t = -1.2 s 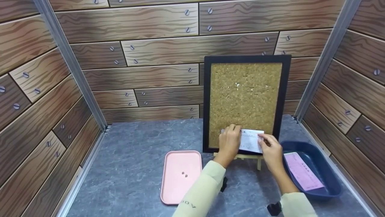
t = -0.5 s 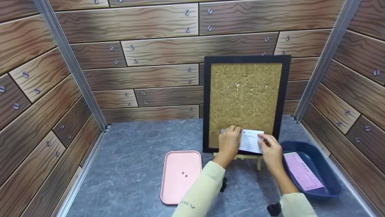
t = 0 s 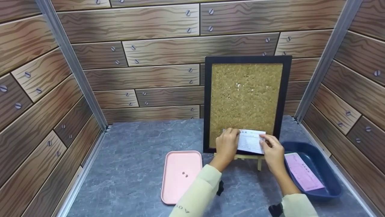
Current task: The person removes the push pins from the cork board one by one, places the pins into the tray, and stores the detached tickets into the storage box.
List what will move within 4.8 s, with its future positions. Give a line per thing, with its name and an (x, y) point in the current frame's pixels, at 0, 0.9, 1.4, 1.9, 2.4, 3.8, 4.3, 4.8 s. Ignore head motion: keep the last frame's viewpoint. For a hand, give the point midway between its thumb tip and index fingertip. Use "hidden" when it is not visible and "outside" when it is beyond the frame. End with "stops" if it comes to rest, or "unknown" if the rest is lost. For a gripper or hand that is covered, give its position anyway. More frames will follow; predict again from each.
white paper ticket: (245, 140) (252, 141) (258, 141) (267, 139) (278, 140) (304, 146) (307, 150) (310, 154)
small metal push pin: hidden hidden (199, 144) (190, 149) (184, 156) (177, 176) hidden hidden
left hand: (243, 135) (222, 140) (209, 144) (201, 148) (196, 154) (189, 175) (190, 177) (190, 179)
right hand: (264, 140) (272, 141) (281, 141) (289, 141) (302, 142) (326, 151) (328, 156) (331, 162)

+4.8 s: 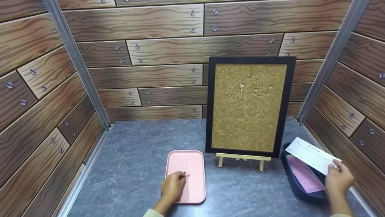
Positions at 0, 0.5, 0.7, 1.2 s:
white paper ticket: (312, 156) (312, 161) (312, 164) (310, 170)
right hand: (334, 164) (334, 168) (335, 170) (330, 173)

